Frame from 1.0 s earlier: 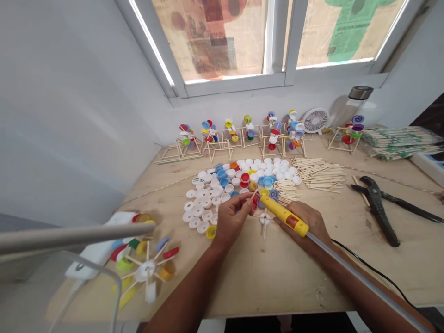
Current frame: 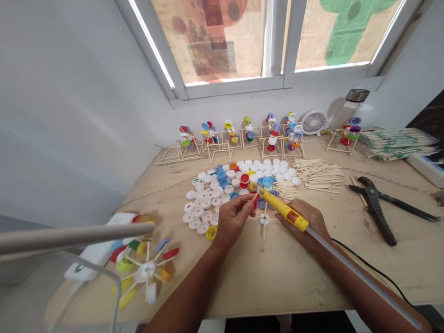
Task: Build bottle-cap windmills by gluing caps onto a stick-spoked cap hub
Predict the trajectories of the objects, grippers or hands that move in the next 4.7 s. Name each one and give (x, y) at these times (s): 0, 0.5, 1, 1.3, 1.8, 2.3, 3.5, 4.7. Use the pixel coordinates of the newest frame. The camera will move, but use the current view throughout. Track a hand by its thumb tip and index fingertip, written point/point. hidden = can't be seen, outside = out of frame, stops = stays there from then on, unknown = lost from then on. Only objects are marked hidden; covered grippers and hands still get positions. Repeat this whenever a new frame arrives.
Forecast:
yellow hot glue gun: (285, 212) (346, 194) (395, 201) (392, 204) (392, 207) (396, 211) stops
short wooden stick: (255, 195) (254, 196) (256, 194) (256, 195) (258, 197) (258, 202) (272, 204) (271, 217)
left hand: (254, 202)/(257, 196) (252, 202)/(256, 196) (254, 203)/(257, 195) (255, 203)/(257, 196) (257, 203)/(258, 199) (259, 205)/(254, 205) (259, 213)/(263, 214) (257, 215)/(263, 219)
right hand: (280, 215)/(289, 219) (329, 197)/(333, 196) (388, 206)/(393, 202) (394, 209)/(392, 205) (400, 219)/(396, 202) (288, 215)/(281, 213) (276, 205)/(275, 208) (276, 218)/(272, 219)

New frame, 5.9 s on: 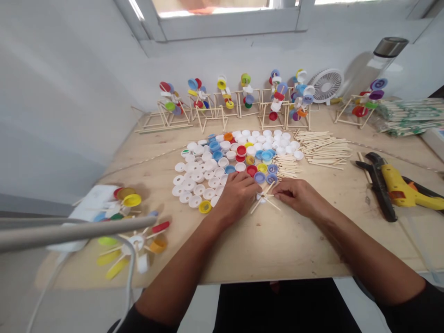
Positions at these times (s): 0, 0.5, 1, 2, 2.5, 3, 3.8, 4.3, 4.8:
left hand: (254, 191)/(261, 195) (262, 192)/(265, 193) (263, 205)/(267, 197) (265, 209)/(268, 199) (264, 208)/(268, 199) (264, 207)/(268, 199) (264, 207)/(268, 199) (262, 204)/(267, 194) (255, 199)/(261, 198)
right hand: (278, 195)/(270, 198) (280, 193)/(273, 193) (283, 191)/(276, 193) (284, 189)/(277, 191) (285, 190)/(279, 192) (286, 191)/(282, 195) (283, 191)/(280, 192) (285, 188)/(282, 190) (313, 165)/(309, 166)

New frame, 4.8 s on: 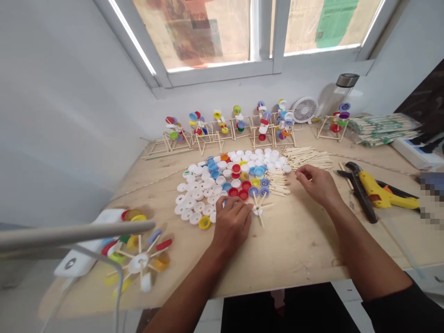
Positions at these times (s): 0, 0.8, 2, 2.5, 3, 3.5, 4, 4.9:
short wooden stick: hidden hidden hidden hidden (287, 184) (272, 190) (259, 200) (254, 202)
left hand: (249, 211)/(254, 209) (251, 211)/(256, 211) (250, 200)/(256, 202) (250, 205)/(257, 206) (252, 208)/(255, 211) (250, 199)/(254, 198) (260, 204)/(264, 203) (248, 200)/(251, 200)
right hand: (298, 175)/(296, 177) (316, 173)/(311, 172) (291, 183)/(289, 184) (289, 186)/(289, 187) (290, 186)/(291, 188) (276, 193)/(278, 197) (262, 206)/(266, 210) (269, 208)/(264, 208)

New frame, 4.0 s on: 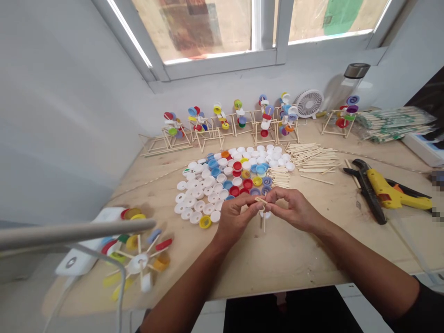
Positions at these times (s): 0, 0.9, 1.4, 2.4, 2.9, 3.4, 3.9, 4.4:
short wooden stick: (262, 201) (256, 202) (254, 201) (254, 201) (253, 200) (254, 202) (251, 196) (264, 205)
left hand: (263, 205)/(266, 204) (250, 200)/(253, 200) (248, 198)/(250, 199) (249, 194)/(251, 196) (242, 190)/(244, 194) (250, 200)/(249, 207) (250, 199)/(250, 205) (266, 210)/(265, 215)
right hand: (264, 207)/(268, 211) (271, 208)/(267, 208) (273, 216)/(268, 219) (274, 210)/(264, 212) (277, 204)/(269, 207) (275, 214)/(270, 219) (276, 202)/(272, 203) (269, 203)/(272, 207)

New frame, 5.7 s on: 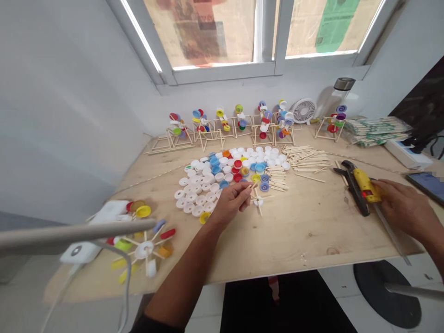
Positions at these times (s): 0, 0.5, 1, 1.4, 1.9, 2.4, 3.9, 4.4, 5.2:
yellow hot glue gun: (367, 186) (368, 186) (325, 181) (278, 176) (268, 188) (268, 187) (273, 184) (335, 169) (368, 187)
short wooden stick: (250, 186) (249, 184) (249, 182) (242, 176) (241, 176) (242, 176) (243, 176) (244, 180) (245, 197)
left hand: (253, 190)/(256, 188) (251, 188)/(255, 187) (250, 187)/(253, 184) (242, 181)/(243, 179) (242, 180)/(242, 178) (242, 180)/(242, 178) (243, 181)/(243, 179) (246, 183)/(246, 181) (249, 200)/(249, 195)

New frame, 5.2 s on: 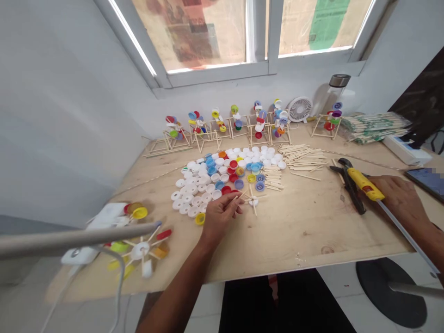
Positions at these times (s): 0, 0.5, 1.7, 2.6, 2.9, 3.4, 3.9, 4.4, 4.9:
short wooden stick: (239, 197) (243, 204) (245, 206) (247, 205) stops
left hand: (242, 200)/(243, 195) (242, 210)/(244, 203) (240, 210)/(245, 206) (243, 211)/(248, 206) stops
right hand: (371, 193)/(365, 185) (372, 200)/(365, 180) (264, 205)/(254, 200) (262, 205)/(253, 198) (261, 205)/(255, 200) (259, 205)/(256, 203) stops

